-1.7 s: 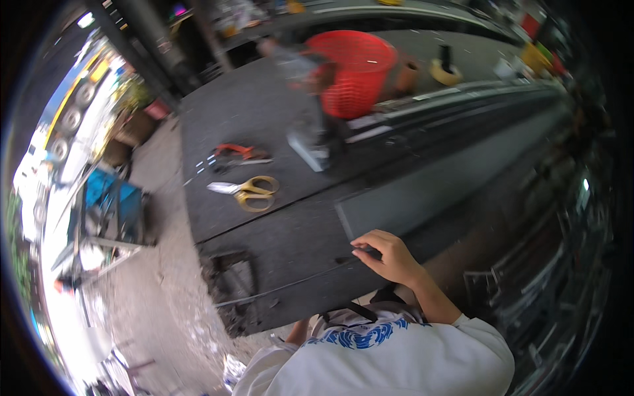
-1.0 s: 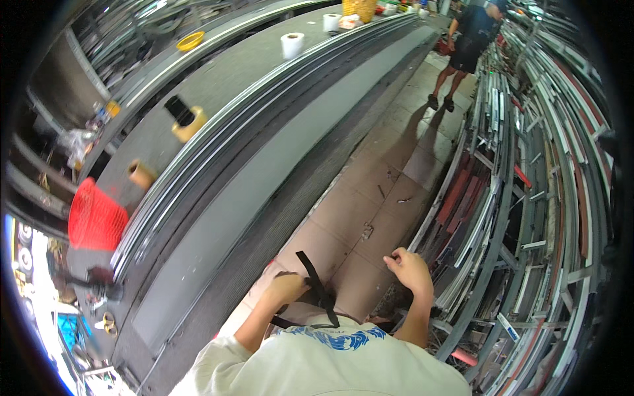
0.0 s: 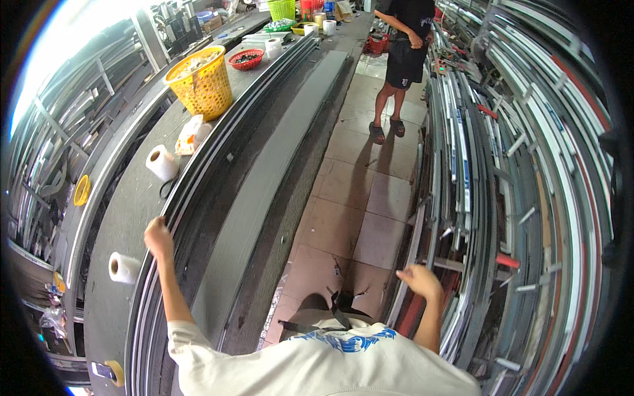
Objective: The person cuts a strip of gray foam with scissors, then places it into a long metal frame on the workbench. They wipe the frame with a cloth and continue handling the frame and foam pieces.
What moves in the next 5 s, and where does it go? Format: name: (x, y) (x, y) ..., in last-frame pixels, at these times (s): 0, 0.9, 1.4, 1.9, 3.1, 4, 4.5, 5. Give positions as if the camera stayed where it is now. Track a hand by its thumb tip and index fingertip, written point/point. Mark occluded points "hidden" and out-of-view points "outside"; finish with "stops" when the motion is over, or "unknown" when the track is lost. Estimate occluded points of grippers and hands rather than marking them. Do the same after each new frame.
plain silver metal frame rail: (190, 186) (245, 153) (334, 77) (345, 74) (351, 45) (348, 24) stops
long gray foam strip: (253, 203) (253, 203) (253, 203) (253, 203) (253, 203) (288, 186) (288, 181) (292, 180)
left hand: (160, 220)/(160, 218) (234, 149)/(216, 158) (295, 97)/(285, 98) (336, 70)/(328, 68) (341, 57)/(334, 56) (327, 61)/(326, 63) (331, 60)/(328, 55) (332, 61)/(328, 54)
right hand: (395, 274)/(405, 273) (320, 31)/(312, 36) (365, 6)/(360, 9) (360, 28)/(362, 30) (355, 35)/(349, 35) (342, 49)/(339, 45) stops

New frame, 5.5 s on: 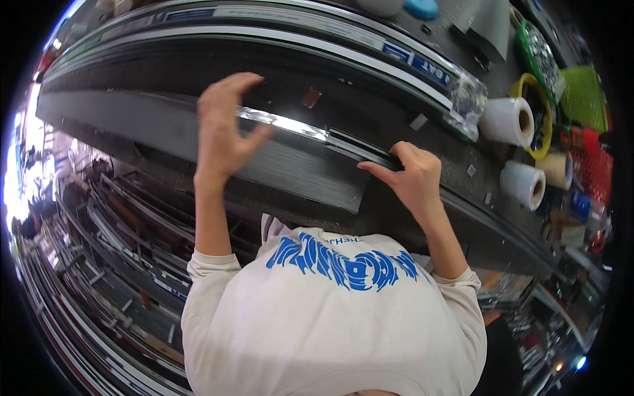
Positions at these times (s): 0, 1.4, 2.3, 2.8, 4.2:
plain silver metal frame rail: (490, 222) (101, 99) (42, 109) (36, 105) hidden
left hand: (263, 119)/(246, 86) (77, 117)/(74, 113) (61, 106)/(60, 100) unknown
right hand: (367, 166)/(397, 160) (85, 84)/(95, 74) (55, 89)/(57, 83) (56, 91)/(56, 86) (43, 95)/(42, 91)

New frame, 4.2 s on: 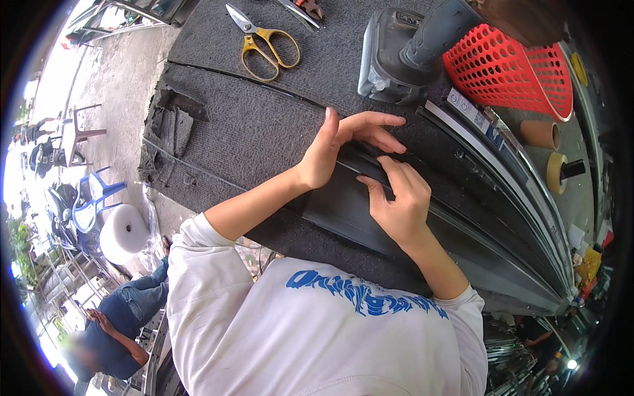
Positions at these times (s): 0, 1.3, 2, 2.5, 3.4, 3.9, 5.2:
plain silver metal frame rail: (505, 248) (550, 268) stops
metal frame rail with blue labels: (540, 188) (540, 188) (540, 188) (540, 188) (548, 186) (545, 188) (560, 196)
left hand: (323, 102)/(400, 122) (522, 291)/(529, 288) (568, 269)/(572, 264) (571, 278)/(574, 274) (569, 276)/(572, 272) (569, 276)/(571, 274) (577, 285)/(577, 277)
right hand: (367, 175)/(380, 160) (489, 339)/(491, 336) (504, 339)/(502, 338) (523, 333)/(522, 332) (545, 321)/(545, 320) (567, 292)/(563, 290) (569, 285)/(566, 284)

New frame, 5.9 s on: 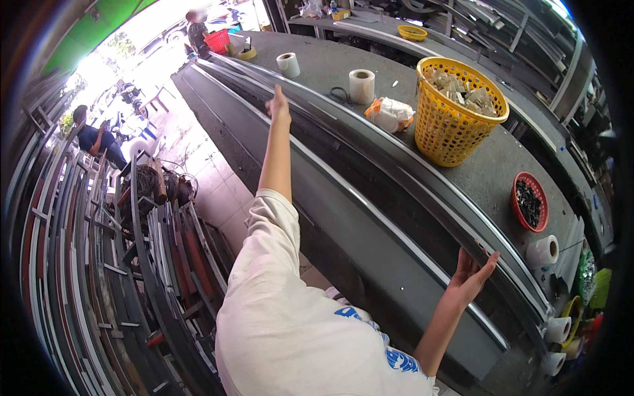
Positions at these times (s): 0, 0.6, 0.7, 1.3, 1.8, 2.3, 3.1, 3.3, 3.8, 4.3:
metal frame rail with blue labels: (371, 158) (348, 195) (352, 215) (360, 260) (338, 255) (323, 242) (306, 247) (304, 248) (307, 242) (312, 233)
blue cloth: hidden hidden hidden hidden hidden hidden hidden (566, 367) hidden outside
left hand: (279, 84)/(283, 94) (289, 148)/(304, 139) (289, 164)/(301, 154) (307, 239)/(314, 226) (302, 224)/(291, 248) (305, 225)/(291, 246) (467, 352)/(446, 349) (469, 378)/(457, 375) (465, 369)/(467, 359) (464, 368)/(475, 349)
right hand: (500, 259)/(489, 249) (498, 371)/(508, 352) (495, 384)/(504, 367) outside/(488, 387) (469, 393)/outside outside unknown

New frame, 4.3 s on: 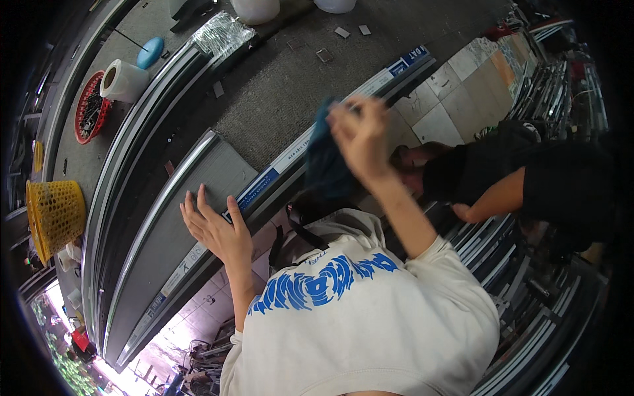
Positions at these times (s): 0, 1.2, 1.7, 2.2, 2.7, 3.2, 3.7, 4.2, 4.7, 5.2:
metal frame rail with blue labels: (176, 277) (171, 287) (166, 293) (165, 291) (190, 249) (269, 203) (275, 181) (296, 102) (293, 111) (290, 139)
blue cloth: (327, 158) (272, 236) (255, 247) (293, 211) (307, 211) (438, 82) (432, 93) (395, 94) (395, 91) (408, 95)
left hand: (230, 198)/(202, 188) (184, 238)/(165, 230) (166, 252)/(153, 247) (165, 246)/(155, 244) (165, 239)/(149, 243) (330, 93)/(311, 87) (314, 105)/(305, 101) (298, 55)/(271, 47) (325, 38)/(304, 27) (341, 50)/(317, 37)
right hand: (336, 121)/(338, 109) (276, 190)/(267, 175) (232, 245)/(217, 238) (240, 225)/(235, 211) (272, 184)/(258, 172) (391, 77)/(393, 54) (388, 81)/(390, 57) (368, 63)/(369, 48) (369, 62)/(369, 49) (375, 66)/(378, 50)

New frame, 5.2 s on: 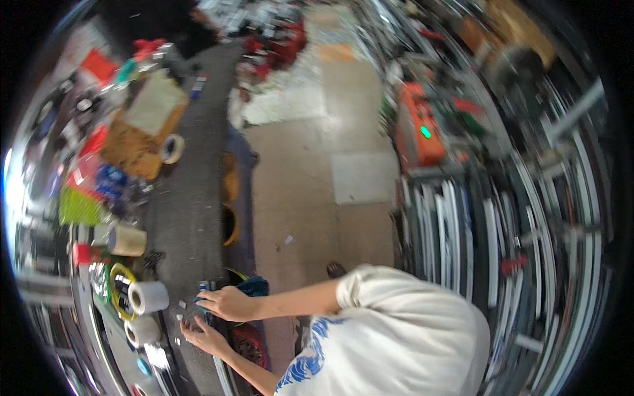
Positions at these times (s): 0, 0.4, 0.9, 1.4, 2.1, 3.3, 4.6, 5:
metal frame rail with blue labels: (226, 384) outside (228, 359) (227, 354) (222, 348) (215, 375) outside hidden
blue cloth: (250, 288) (253, 289) (252, 288) (254, 287) (254, 287) (262, 290) (334, 340) (320, 372)
left hand: (194, 317)/(181, 320) (200, 317)/(186, 320) (199, 314)/(186, 317) (197, 314)/(188, 317) (196, 315)/(189, 316) (186, 319)/(179, 316) (331, 346)/(328, 342) (328, 386)/(325, 382)
right hand: (211, 312)/(200, 302) (216, 309)/(202, 298) (214, 309)/(202, 299) (215, 308)/(202, 298) (214, 309)/(202, 298) (218, 308)/(209, 300) (373, 366)/(375, 363) (359, 381)/(372, 379)

